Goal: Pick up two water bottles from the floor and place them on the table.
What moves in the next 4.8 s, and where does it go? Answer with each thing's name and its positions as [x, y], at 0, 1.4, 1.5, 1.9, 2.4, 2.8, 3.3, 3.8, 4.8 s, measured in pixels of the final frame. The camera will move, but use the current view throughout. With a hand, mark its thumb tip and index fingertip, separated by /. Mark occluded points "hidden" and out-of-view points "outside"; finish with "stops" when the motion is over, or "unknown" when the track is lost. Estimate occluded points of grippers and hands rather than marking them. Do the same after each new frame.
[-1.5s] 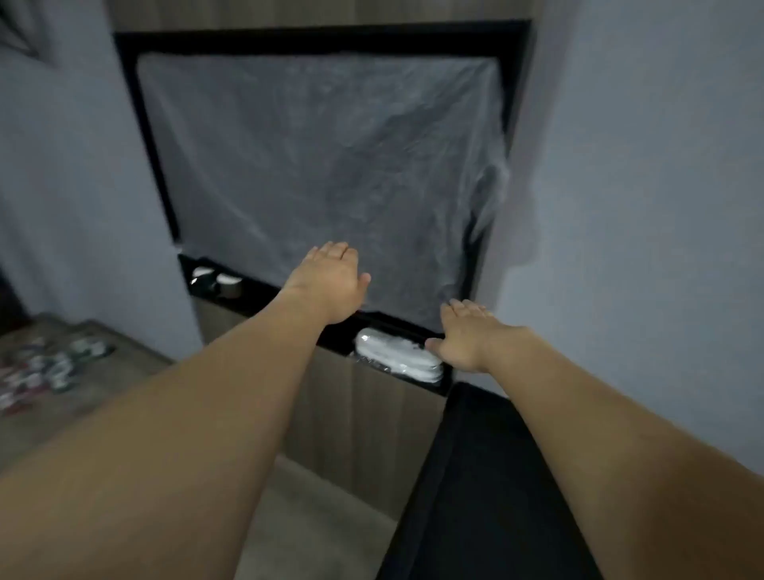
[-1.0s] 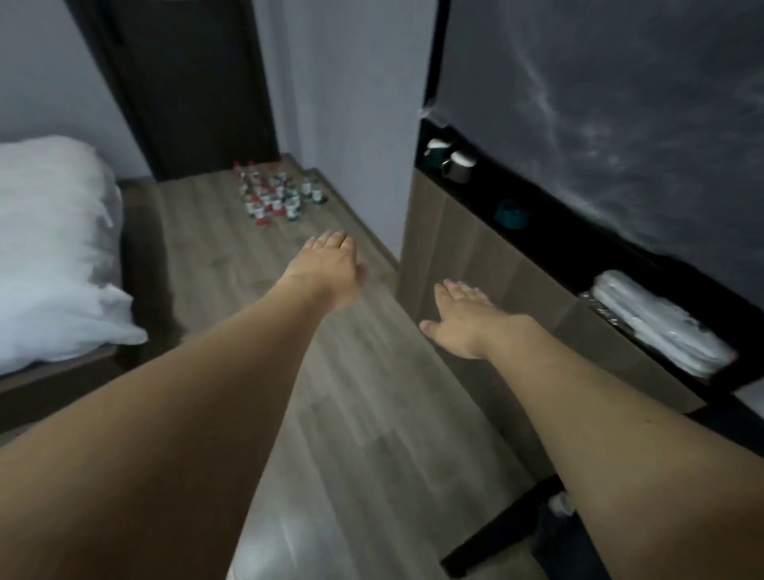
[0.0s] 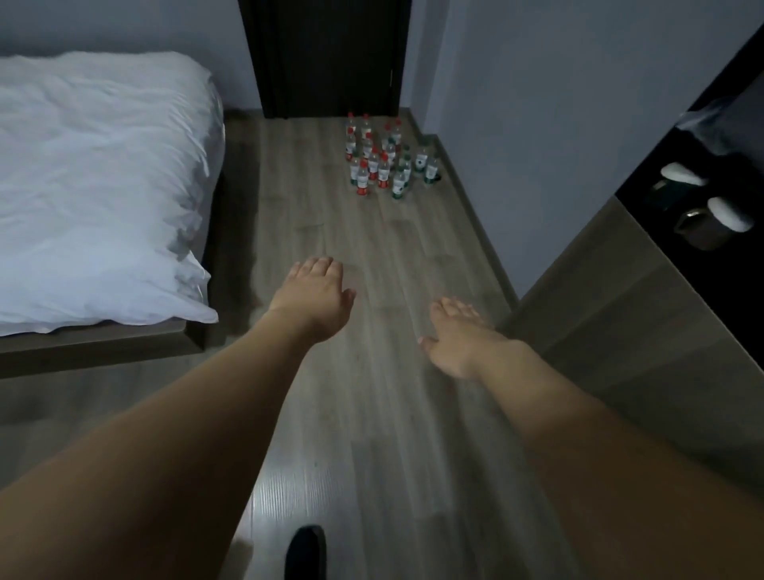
green-capped water bottle: [355, 172] [355, 172] [355, 172] [355, 172] [355, 172] [355, 172] [355, 172] [356, 169] [366, 135]
red-capped water bottle: [363, 179] [363, 179] [363, 179] [363, 179] [363, 179] [363, 179] [363, 179] [363, 179] [384, 143]
left hand: [352, 286]/[337, 258] [322, 82]/[316, 77] [324, 76]/[318, 71] [342, 75]/[336, 70] [336, 78]/[332, 75] [343, 124]/[342, 118] [356, 154]/[356, 149] [356, 158]/[357, 154] [368, 117]/[367, 115]
right hand: [418, 331]/[433, 293] [354, 91]/[362, 83] [355, 84]/[362, 75] [367, 82]/[373, 76] [358, 85]/[361, 79] [362, 131]/[366, 126] [356, 160]/[359, 159] [358, 168]/[359, 166] [383, 125]/[384, 123]

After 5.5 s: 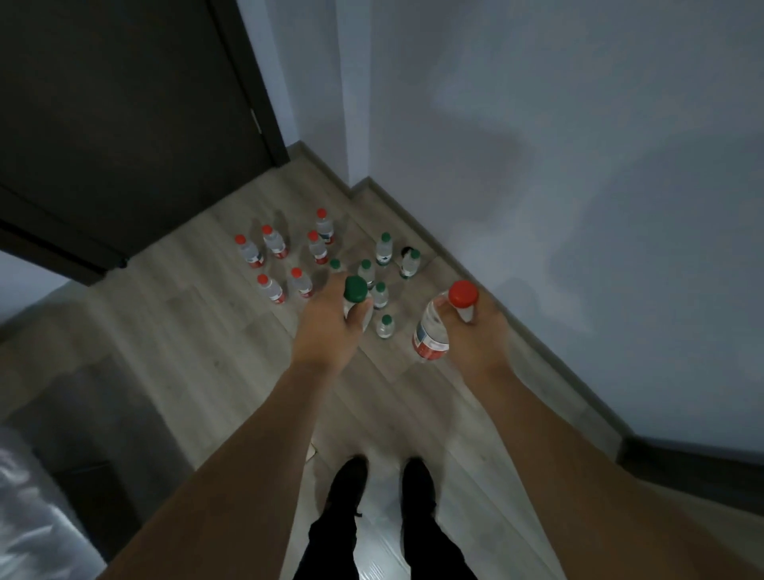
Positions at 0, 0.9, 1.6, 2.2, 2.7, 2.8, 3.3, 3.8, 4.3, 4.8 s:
green-capped water bottle: [359, 305] [489, 321] [761, 509] outside outside outside hidden hidden hidden hidden
red-capped water bottle: [441, 324] [591, 406] outside outside hidden hidden hidden hidden hidden hidden
left hand: [363, 297]/[354, 279] [522, 315]/[506, 295] outside outside unknown
right hand: [440, 298]/[445, 297] [631, 383]/[642, 392] outside outside unknown

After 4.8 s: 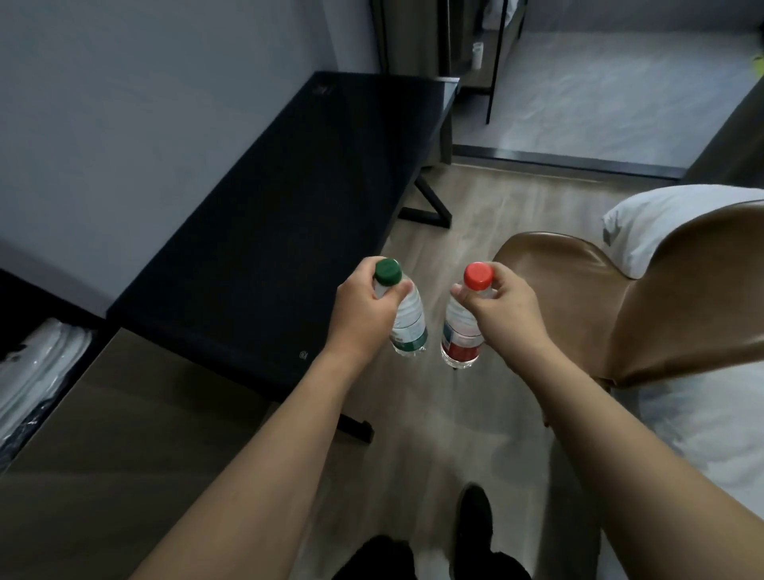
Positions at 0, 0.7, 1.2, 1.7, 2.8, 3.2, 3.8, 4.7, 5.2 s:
green-capped water bottle: [402, 310] [347, 209] [247, 224] [133, 257] [80, 271] [86, 272] stops
red-capped water bottle: [467, 318] [395, 205] [281, 204] [180, 229] [112, 255] [114, 256] stops
left hand: [409, 280]/[401, 272] [342, 167]/[336, 163] [228, 182]/[216, 172] [100, 221]/[88, 219] [46, 239]/[35, 247] [53, 241]/[38, 250] [54, 236]/[42, 249] [78, 228]/[50, 235] [82, 310]/[52, 324]
right hand: [452, 284]/[465, 277] [370, 164]/[375, 155] [246, 165]/[246, 160] [135, 200]/[133, 195] [70, 230]/[67, 223] [69, 231]/[65, 222] [70, 231]/[69, 224] [103, 214]/[82, 200] [98, 274]/[67, 265]

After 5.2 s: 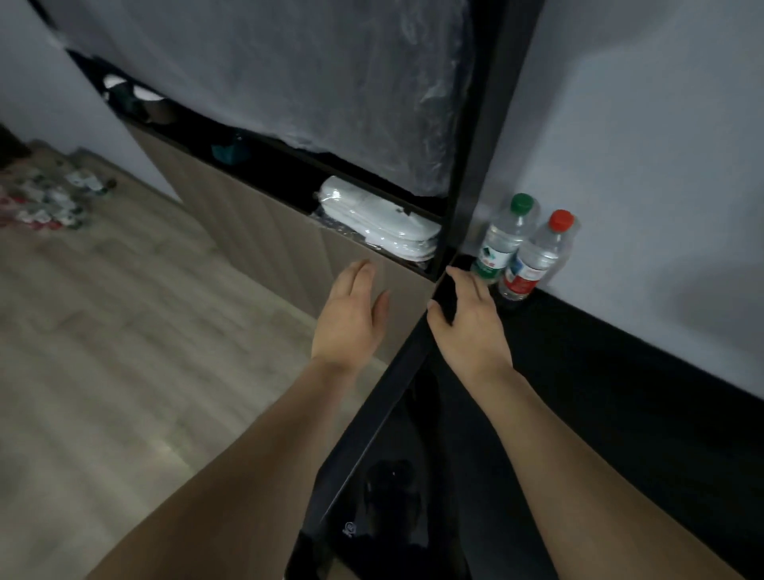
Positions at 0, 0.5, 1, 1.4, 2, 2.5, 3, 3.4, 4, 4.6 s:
left hand: [384, 293]/[371, 267] [133, 328]/[121, 310] outside outside outside outside outside outside outside outside
right hand: [433, 301]/[450, 263] [188, 325]/[198, 283] outside outside outside outside outside outside outside outside

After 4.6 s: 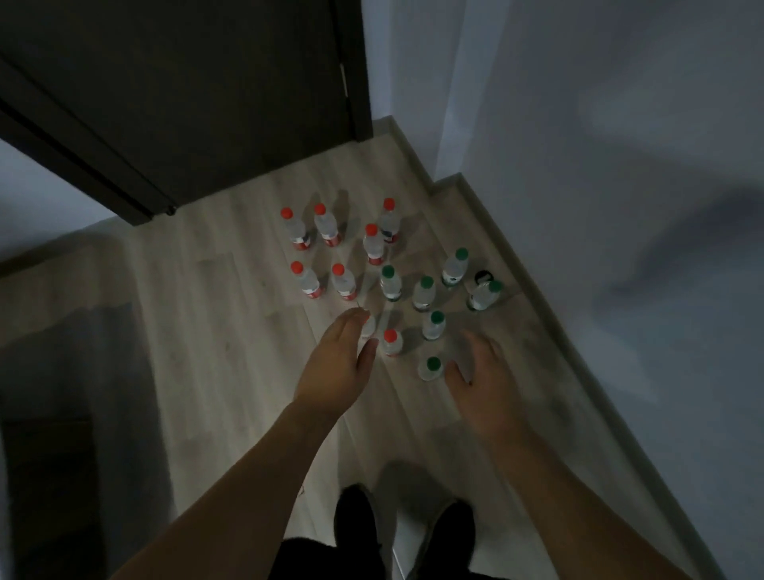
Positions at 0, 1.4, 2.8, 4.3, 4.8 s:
red-capped water bottle: [392, 342] [392, 343] [733, 285] hidden hidden
left hand: [374, 338]/[367, 311] [396, 343]/[395, 336] unknown
right hand: [447, 362]/[462, 331] [420, 364]/[429, 354] unknown

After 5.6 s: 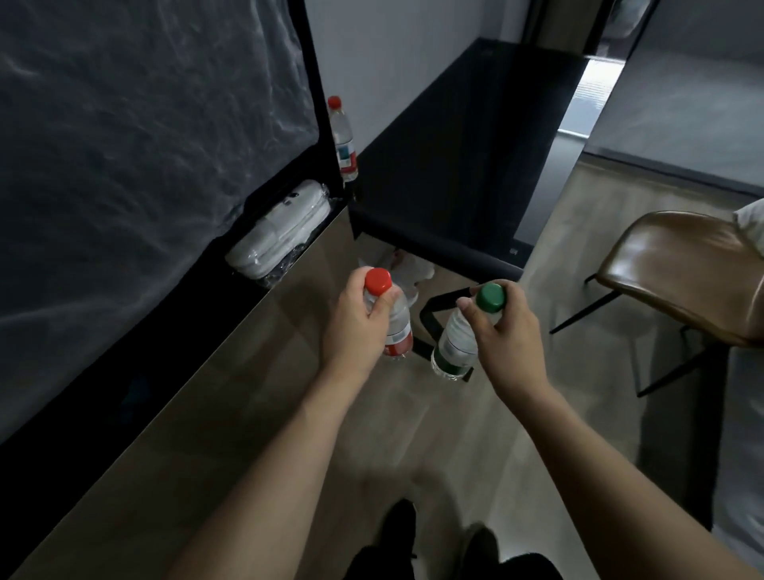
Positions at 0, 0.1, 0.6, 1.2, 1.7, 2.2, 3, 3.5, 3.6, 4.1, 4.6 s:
red-capped water bottle: [390, 315] [411, 286] [509, 179] [460, 107] [433, 80] [397, 84] [375, 95] [371, 96] [371, 97] [371, 99] [388, 77]
green-capped water bottle: [464, 335] [488, 307] [562, 183] [500, 105] [456, 74] [416, 72] [391, 89] [381, 91] stops
left hand: [395, 287]/[386, 280] [414, 257]/[404, 255] [504, 152]/[487, 154] [452, 96]/[443, 95] [421, 73]/[416, 75] [385, 73]/[377, 76] [362, 87]/[348, 85] [358, 87]/[344, 84] [357, 88]/[343, 85] [357, 90]/[342, 88] [398, 107]/[380, 103]
right hand: [461, 300]/[480, 292] [483, 273]/[499, 267] [545, 162]/[555, 158] [485, 96]/[489, 92] [440, 69]/[439, 65] [398, 67]/[397, 65] [375, 83]/[373, 86] [366, 84]/[361, 87] [366, 85]/[361, 87] [383, 93]/[377, 86] [418, 95]/[403, 81]

